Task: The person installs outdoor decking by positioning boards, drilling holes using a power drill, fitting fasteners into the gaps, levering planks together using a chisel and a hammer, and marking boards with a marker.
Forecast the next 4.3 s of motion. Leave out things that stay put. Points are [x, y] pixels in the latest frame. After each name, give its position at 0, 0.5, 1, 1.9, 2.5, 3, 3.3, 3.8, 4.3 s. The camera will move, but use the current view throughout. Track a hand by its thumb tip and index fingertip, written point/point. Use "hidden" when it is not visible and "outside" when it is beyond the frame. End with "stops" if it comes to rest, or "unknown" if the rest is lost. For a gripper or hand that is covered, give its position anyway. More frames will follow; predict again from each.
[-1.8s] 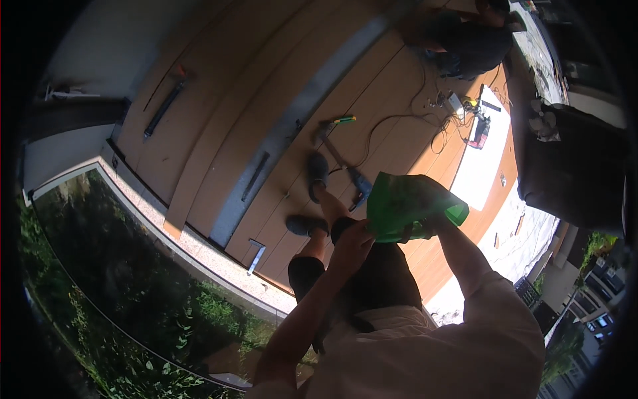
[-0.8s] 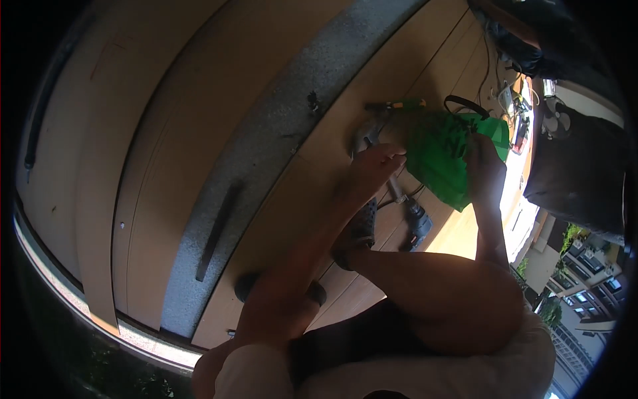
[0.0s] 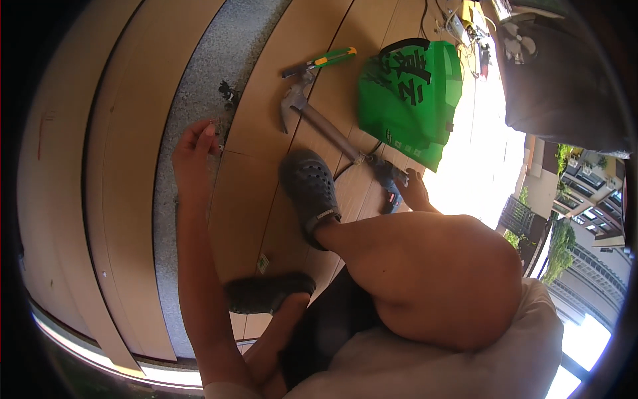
blue corded power drill: [390, 181] [387, 179] [397, 174] [343, 137] [323, 156] [293, 184] [255, 173] [220, 171] [180, 184]
small metal screw: [216, 137] [210, 139] [239, 131] [239, 133] [256, 146] [241, 152] hidden hidden hidden
left hand: [213, 127]/[217, 124] [222, 133]/[220, 129] [231, 125]/[242, 128] [223, 125]/[243, 129] [240, 138]/[258, 142] [227, 146]/[240, 141] [229, 140]/[240, 134] [235, 137]/[245, 132] [236, 137]/[244, 129]
right hand: [394, 171]/[399, 165] [389, 213]/[386, 206] [411, 196]/[404, 177] [368, 162]/[377, 132] [368, 191]/[375, 118] [359, 206]/[336, 129] [336, 182]/[289, 115] [305, 168]/[248, 113] [254, 158]/[199, 128]

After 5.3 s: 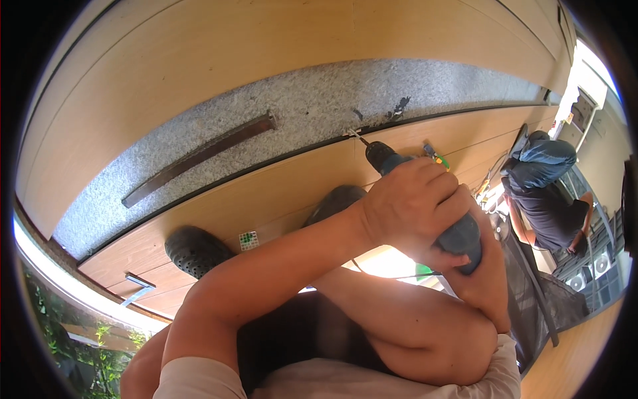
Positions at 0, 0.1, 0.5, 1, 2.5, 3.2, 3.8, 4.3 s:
blue corded power drill: [424, 199] [424, 199] [416, 196] [418, 193] [505, 170] [469, 159] [468, 167] [468, 167]
long steel chisel: [197, 157] [197, 157] [197, 157] [197, 157] [190, 161] [199, 131] [431, 129] [428, 154]
claw hammer: [397, 201] [397, 201] [397, 201] [397, 201] [397, 201] [397, 201] [412, 193] [423, 198]
left hand: [459, 250]/[460, 205] [458, 248]/[459, 203] [447, 242]/[451, 189] [448, 239]/[450, 177] [267, 122]/[265, 100] [221, 147]/[222, 127] [489, 163]/[458, 165] [486, 180]/[445, 182]
right hand: [446, 258]/[465, 194] [446, 256]/[463, 193] [441, 250]/[451, 187] [441, 247]/[448, 181] [491, 178]/[517, 174] [452, 164]/[476, 161] [389, 174]/[405, 173] [400, 178]/[406, 172]

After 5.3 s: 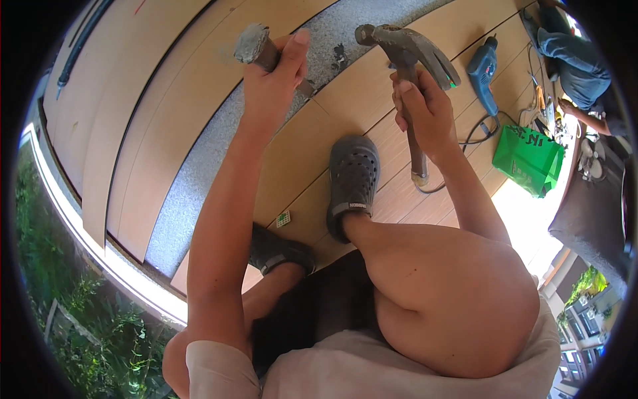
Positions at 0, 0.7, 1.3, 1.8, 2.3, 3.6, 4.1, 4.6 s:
blue corded power drill: [482, 73] [482, 73] [482, 73] [495, 66] [485, 77] stops
long steel chisel: [277, 64] [278, 53] [277, 77] [284, 79] [294, 37] [313, 68] [357, 88] [351, 85]
claw hammer: [409, 85] [410, 115] [437, 130] [437, 130] [420, 116] [404, 121] [548, 132] [459, 155]
left hand: [304, 37]/[295, 69] [308, 29]/[294, 62] [268, 53]/[270, 74] [276, 61]/[278, 80] [321, 24]/[315, 46] [335, 67]/[327, 83] [381, 76]/[375, 80] [372, 71]/[362, 83]
right hand: [402, 83]/[395, 81] [404, 119]/[416, 112] [303, 229]/[294, 219] [466, 58]/[467, 54] [412, 133]/[426, 122] [409, 130]/[417, 118] [557, 137]/[531, 126] [505, 178]/[484, 147]

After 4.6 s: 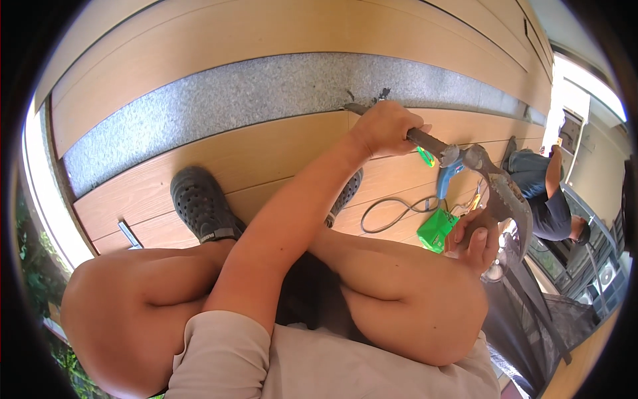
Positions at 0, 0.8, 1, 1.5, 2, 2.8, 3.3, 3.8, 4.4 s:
long steel chisel: [403, 130] [401, 133] [406, 127] [406, 130] [406, 125] [398, 135] [359, 39] [287, 85] [391, 115]
claw hammer: [490, 211] [527, 211] [541, 256] [532, 250] [490, 206] [487, 219] [399, 186] [394, 178] [395, 179]
left hand: [425, 133]/[411, 134] [422, 137]/[413, 136] [425, 132]/[414, 132] [423, 133]/[419, 130] [422, 132]/[417, 131] [424, 145]/[420, 142] [376, 51]/[353, 61] [307, 87]/[299, 80] [396, 122]/[402, 110]
right hand: [488, 231]/[472, 214] [525, 232]/[504, 226] [544, 270]/[521, 239] [538, 281]/[528, 254] [487, 226]/[471, 225] [476, 221]/[471, 223] [378, 195]/[387, 196] [374, 193]/[384, 191] [376, 190]/[385, 190]

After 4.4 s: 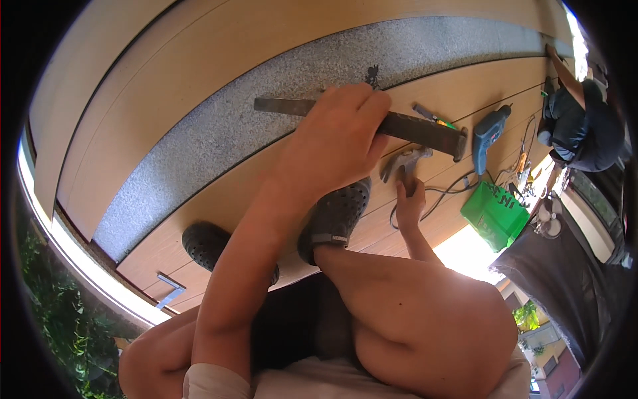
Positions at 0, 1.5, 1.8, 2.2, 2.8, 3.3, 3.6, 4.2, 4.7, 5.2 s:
long steel chisel: [364, 121] [401, 135] [401, 134] [399, 138] [409, 130] [405, 131] [401, 134] [400, 134] [403, 136] [394, 135]
claw hammer: [408, 178] [410, 184] [410, 186] [408, 183] [409, 175] [417, 178] [496, 196] [501, 219] [536, 268] [523, 341]
left hand: [375, 129]/[376, 110] [417, 152]/[417, 133] [417, 154]/[420, 135] [418, 156]/[420, 138] [428, 144]/[429, 137] [427, 144]/[428, 138] [423, 144]/[421, 139] [421, 143]/[418, 140] [421, 148]/[421, 142] [416, 147]/[417, 137]
right hand: [396, 182]/[408, 178] [398, 180]/[407, 177] [398, 180]/[407, 177] [398, 179]/[408, 176] [398, 179]/[408, 176] [411, 182]/[413, 180] [492, 202]/[480, 190] [500, 232]/[480, 211] [528, 292]/[503, 257] [504, 384]/[502, 347]

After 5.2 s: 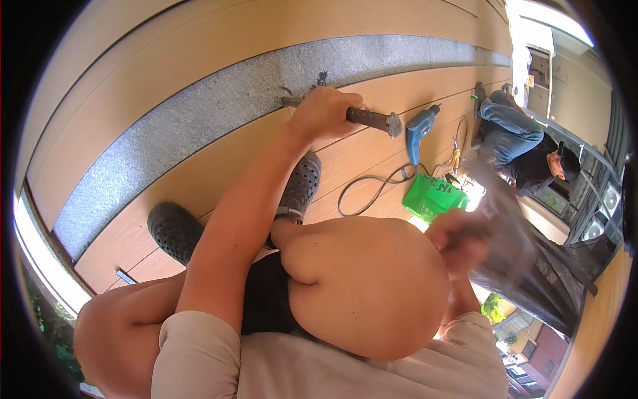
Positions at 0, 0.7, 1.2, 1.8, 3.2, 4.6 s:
long steel chisel: [344, 113] [346, 112] [347, 111] [351, 109] [343, 125] [387, 118]
claw hammer: [485, 227] [481, 201] [481, 191] [536, 252] [358, 186] [353, 186]
left hand: [361, 121]/[361, 113] [360, 119]/[358, 115] [362, 117]/[358, 113] [366, 115]/[366, 109] [365, 143]/[362, 142] [267, 131]/[267, 120]
right hand: [490, 271]/[470, 245] [490, 217]/[451, 209] [496, 208]/[455, 200] [556, 260]/[526, 228] [353, 186]/[359, 190] [373, 150]/[372, 156]

